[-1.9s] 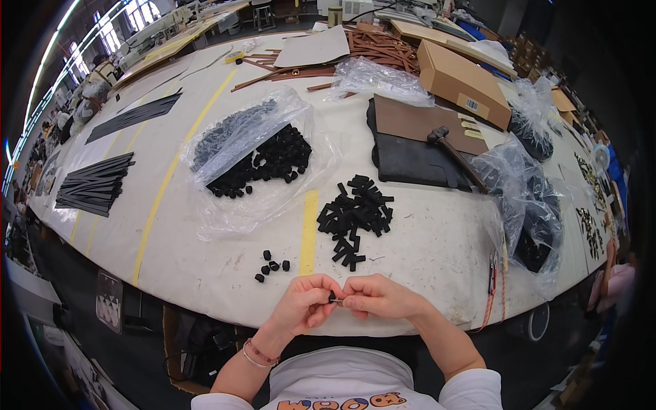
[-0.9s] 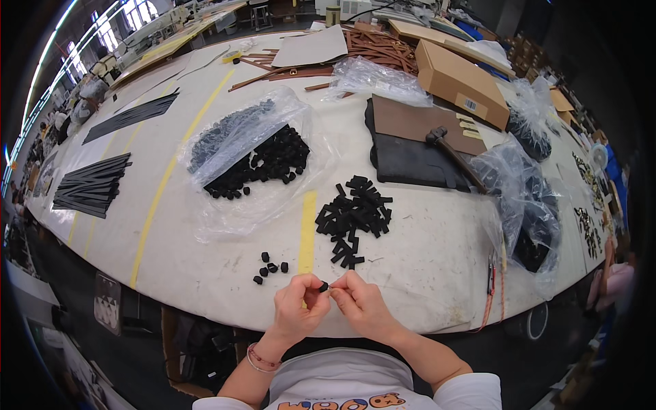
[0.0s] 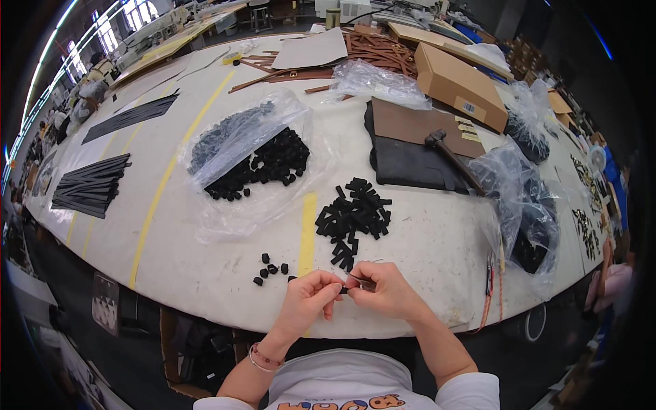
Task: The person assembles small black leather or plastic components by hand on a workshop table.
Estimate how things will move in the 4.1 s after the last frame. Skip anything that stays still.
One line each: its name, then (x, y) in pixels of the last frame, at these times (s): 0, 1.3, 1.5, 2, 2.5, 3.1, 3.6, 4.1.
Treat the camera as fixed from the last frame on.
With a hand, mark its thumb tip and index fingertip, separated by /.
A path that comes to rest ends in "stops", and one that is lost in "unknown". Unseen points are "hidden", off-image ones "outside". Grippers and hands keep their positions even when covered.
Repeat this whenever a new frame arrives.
metal tweezers: (361, 280) (356, 281) (359, 286) (360, 289) (347, 301) (365, 293) (361, 285) (341, 292)
small black leather loop: (343, 290) (340, 284) (341, 286) (347, 289) (344, 295) (347, 299) (346, 308) (331, 290)
left hand: (337, 287)/(339, 285) (330, 286)/(339, 287) (333, 287)/(340, 289) (341, 293)/(341, 291) (337, 293)/(340, 292) (343, 301)/(340, 298) (341, 313)/(341, 310) (325, 288)/(327, 285)
right hand: (353, 293)/(353, 289) (347, 289)/(343, 284) (350, 289)/(346, 286) (354, 288)/(355, 283) (355, 296)/(351, 289) (354, 299)/(351, 289) (354, 310)/(352, 304) (349, 294)/(344, 294)

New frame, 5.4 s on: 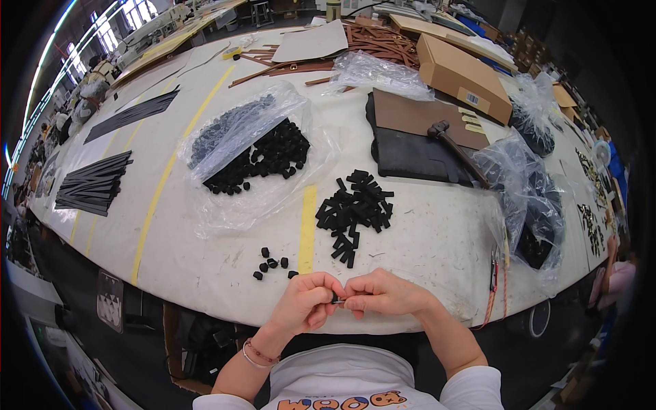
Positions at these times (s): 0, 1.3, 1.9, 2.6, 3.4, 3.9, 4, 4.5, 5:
metal tweezers: (340, 301) (343, 276) (353, 281) (337, 282) (364, 233) (359, 274) (357, 274) (353, 282) (343, 294)
small black leather loop: (335, 297) (332, 275) (337, 281) (304, 269) (287, 264) stops
left hand: (329, 294)/(338, 291) (329, 282)/(324, 273) (334, 289)/(330, 280) (310, 275)/(308, 266) (286, 266)/(284, 256) (327, 283)/(332, 279) (328, 284)/(332, 281) stops
right hand: (349, 304)/(353, 306) (346, 280)/(350, 278) (344, 282)/(344, 281) (334, 285)/(339, 280) (373, 245)/(375, 239) (347, 291)/(342, 286) (346, 290)/(343, 287) (347, 283)/(348, 277) (346, 290)/(345, 283)

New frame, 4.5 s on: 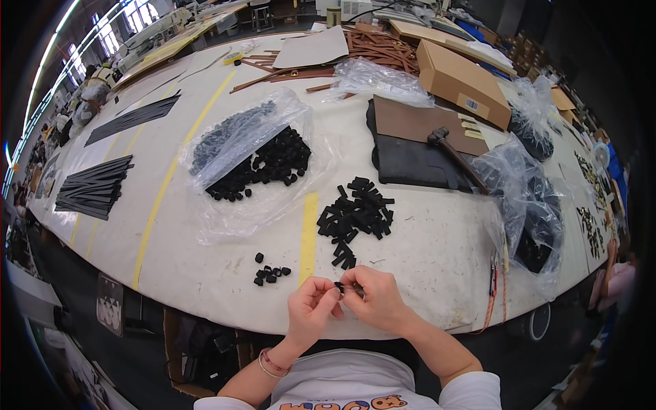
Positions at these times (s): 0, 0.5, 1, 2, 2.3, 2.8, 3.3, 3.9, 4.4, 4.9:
metal tweezers: (354, 288) (344, 300) (355, 284) (336, 296) (336, 304) (332, 281) (332, 275) (358, 260) (357, 276) (360, 281)
small black leather loop: (339, 287) (340, 293) (343, 301) (326, 295) (328, 301) (322, 281) (304, 274) (294, 272) (286, 271) (286, 271)
left hand: (335, 291)/(334, 290) (332, 289)/(333, 292) (335, 303)/(332, 302) (320, 293)/(328, 289) (320, 300)/(332, 294) (320, 286)/(324, 279) (300, 280)/(298, 273) (305, 285)/(310, 278) (331, 286)/(332, 281) (339, 289)/(341, 287)
right hand: (348, 289)/(349, 284) (347, 297)/(346, 289) (350, 302)/(343, 294) (343, 300)/(337, 304) (343, 308)/(342, 312) (338, 285)/(342, 284) (334, 283)/(337, 279) (358, 268)/(362, 257) (347, 290)/(354, 288) (352, 288)/(351, 284)

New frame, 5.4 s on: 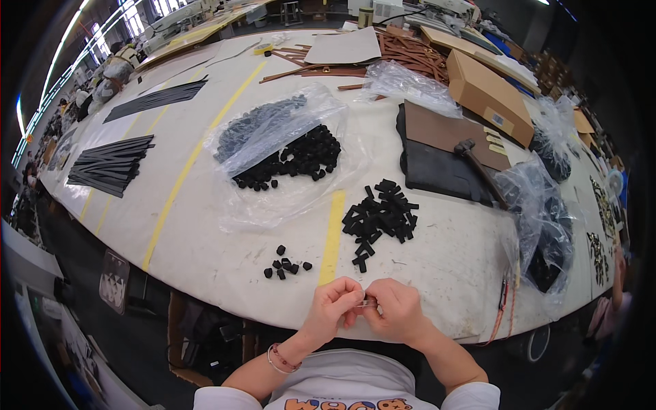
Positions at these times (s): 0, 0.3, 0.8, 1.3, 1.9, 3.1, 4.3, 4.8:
metal tweezers: (367, 304) (381, 287) (375, 285) (374, 291) (358, 293) (356, 302) (356, 279) (365, 287)
small black leather loop: (366, 297) (365, 297) (364, 310) (359, 292) (348, 289) (351, 297) (347, 278) (350, 287)
left hand: (359, 295)/(358, 295) (362, 304)/(361, 303) (358, 311)/(353, 312) (354, 295)/(352, 295) (343, 290)/(351, 286) (346, 294)/(355, 293) (345, 288)/(346, 270) (344, 292)/(349, 282)
right hand: (372, 297)/(373, 292) (370, 299)/(371, 291) (368, 308)/(369, 304) (364, 293)/(372, 290) (365, 294)/(361, 300) (364, 304)/(363, 305) (358, 283)/(362, 278) (365, 289)/(361, 274)

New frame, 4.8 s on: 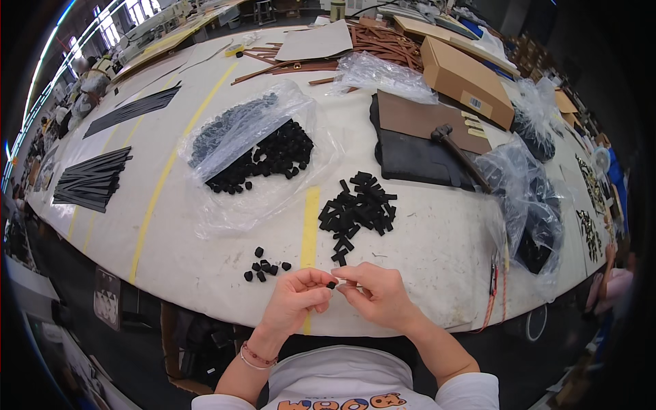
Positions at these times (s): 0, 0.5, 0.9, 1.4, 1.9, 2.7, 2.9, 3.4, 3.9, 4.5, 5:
metal tweezers: (346, 284) (348, 299) (363, 283) (351, 279) (346, 288) (347, 279) (359, 282) (337, 292) (343, 265) (353, 274) (366, 283)
small black leather loop: (331, 285) (339, 283) (340, 281) (341, 290) (332, 279) (331, 292) (329, 288) (330, 285) (298, 281) (271, 280) (271, 280)
small black leather loop: hidden hidden hidden hidden hidden hidden hidden hidden hidden (330, 277) (346, 297)
left hand: (325, 290)/(330, 279) (335, 289)/(339, 283) (328, 286)/(334, 281) (330, 287)/(331, 277) (326, 282)/(326, 273) (319, 286)/(331, 287) (315, 283)/(324, 285) (324, 288)/(324, 285) (300, 280)/(294, 277) (326, 281)/(326, 273) (340, 296)/(342, 293)
right hand: (347, 286)/(341, 271) (350, 294)/(348, 290) (349, 283)/(351, 279) (347, 290)/(351, 293) (339, 289)/(343, 281) (339, 290)/(339, 296) (339, 293)/(339, 283) (341, 293)/(336, 283) (346, 273)/(347, 265) (340, 283)/(346, 281) (356, 297)/(353, 297)

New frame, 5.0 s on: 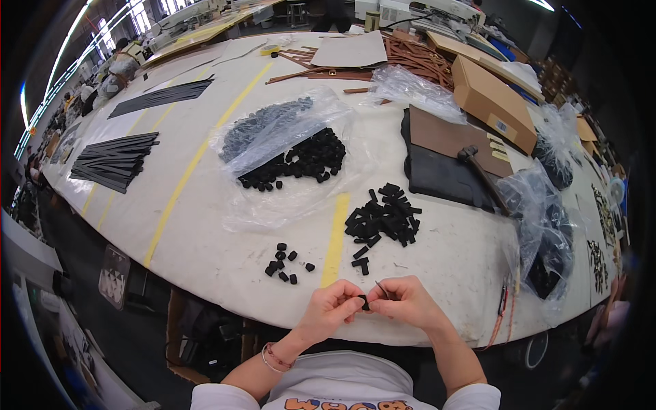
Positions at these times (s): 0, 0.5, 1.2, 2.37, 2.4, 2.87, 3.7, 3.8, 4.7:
metal tweezers: (384, 291) (374, 294) (360, 307) (365, 297) (363, 295) (355, 301) (356, 287) (356, 277) (369, 261)
small black leather loop: (364, 302) (356, 296) (360, 301) (345, 289) (343, 288) (346, 296) (347, 285) (347, 278) (298, 270)
left hand: (358, 301)/(360, 299) (352, 296)/(354, 294) (355, 293)/(354, 294) (341, 290)/(339, 290) (338, 289)/(335, 288) (340, 295)/(350, 291) (343, 291)/(349, 284) (345, 286)/(344, 275) (290, 275)/(292, 264)
right hand: (373, 304)/(370, 303) (367, 300)/(361, 292) (365, 299)/(366, 296) (360, 296)/(361, 293) (360, 297)/(360, 294) (362, 305)/(359, 308) (359, 297)/(364, 297) (356, 284)/(360, 284) (369, 266)/(372, 258)

